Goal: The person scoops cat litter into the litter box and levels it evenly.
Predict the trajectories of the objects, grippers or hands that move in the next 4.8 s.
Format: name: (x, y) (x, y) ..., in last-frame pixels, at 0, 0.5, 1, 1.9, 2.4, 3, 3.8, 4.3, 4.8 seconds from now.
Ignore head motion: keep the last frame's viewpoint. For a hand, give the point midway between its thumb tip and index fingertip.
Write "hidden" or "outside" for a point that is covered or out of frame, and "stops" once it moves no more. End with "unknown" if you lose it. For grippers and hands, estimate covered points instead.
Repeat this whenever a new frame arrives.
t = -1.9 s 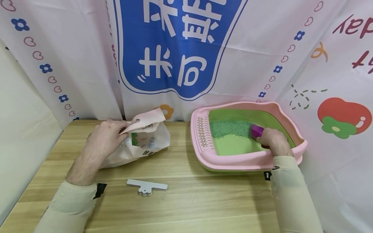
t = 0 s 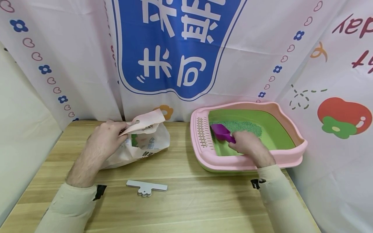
purple plastic scoop: (226, 135) (230, 130) (227, 125) (204, 124) (191, 128) (182, 138) (177, 148) (175, 151) (178, 156)
white and pink cat litter bag: (136, 141) (136, 141) (136, 141) (135, 141) (135, 141) (129, 140) stops
right hand: (226, 145) (232, 140) (230, 137) (207, 137) (192, 141) (183, 150) (177, 160) (174, 166) (167, 153)

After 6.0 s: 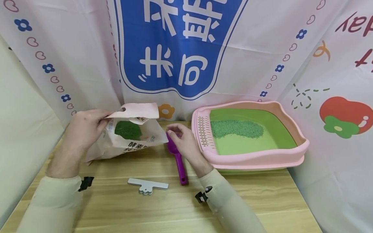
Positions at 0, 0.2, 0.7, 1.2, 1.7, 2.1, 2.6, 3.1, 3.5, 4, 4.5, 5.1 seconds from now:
white and pink cat litter bag: (126, 134) (126, 133) (125, 133) (125, 137) (126, 141) (126, 141) (126, 135) (126, 129) (127, 126) (126, 124) (126, 122) (131, 120)
left hand: (108, 115) (105, 113) (100, 112) (102, 111) (109, 110) (109, 110) (110, 110) (104, 109) (93, 116) (88, 129) (88, 126) (75, 117)
right hand: (163, 129) (160, 127) (154, 127) (153, 129) (141, 144) (138, 145) (146, 133) (150, 123) (152, 119) (152, 117) (157, 113) (168, 107)

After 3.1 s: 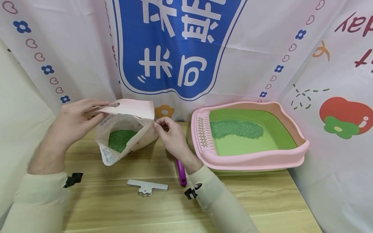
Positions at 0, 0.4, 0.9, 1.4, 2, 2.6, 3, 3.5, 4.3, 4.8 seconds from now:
white and pink cat litter bag: (125, 130) (126, 127) (125, 125) (126, 123) (130, 121) (130, 125) (130, 127) stops
left hand: (103, 111) (92, 117) (88, 131) (88, 128) (74, 119) (76, 118) (79, 119) (81, 116) (83, 116) (89, 118)
right hand: (149, 124) (152, 120) (151, 118) (156, 114) (167, 108) (166, 109) (164, 115) (167, 115) (149, 125) (149, 124)

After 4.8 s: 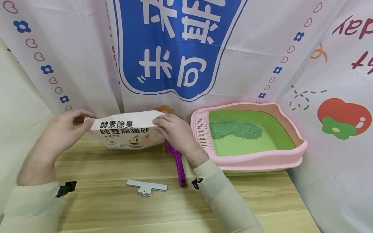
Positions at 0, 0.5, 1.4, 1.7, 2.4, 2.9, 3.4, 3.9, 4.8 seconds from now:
white bag clip: (146, 187) (146, 187) (146, 187) (146, 187) (146, 187) (146, 187) (146, 187) (149, 187) (149, 177)
left hand: (89, 118) (110, 127) (108, 128) (111, 129) (137, 148) (148, 168) (148, 190) (145, 191) (144, 179)
right hand: (149, 124) (149, 124) (156, 125) stops

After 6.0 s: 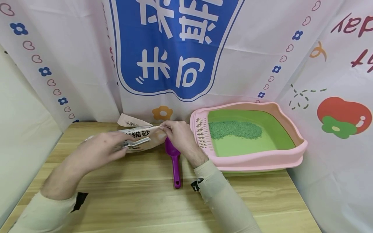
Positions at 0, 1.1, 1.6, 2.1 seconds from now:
white bag clip: (133, 144) (120, 130) (128, 134) (129, 135)
left hand: (127, 145) (108, 128) (112, 132) (112, 137)

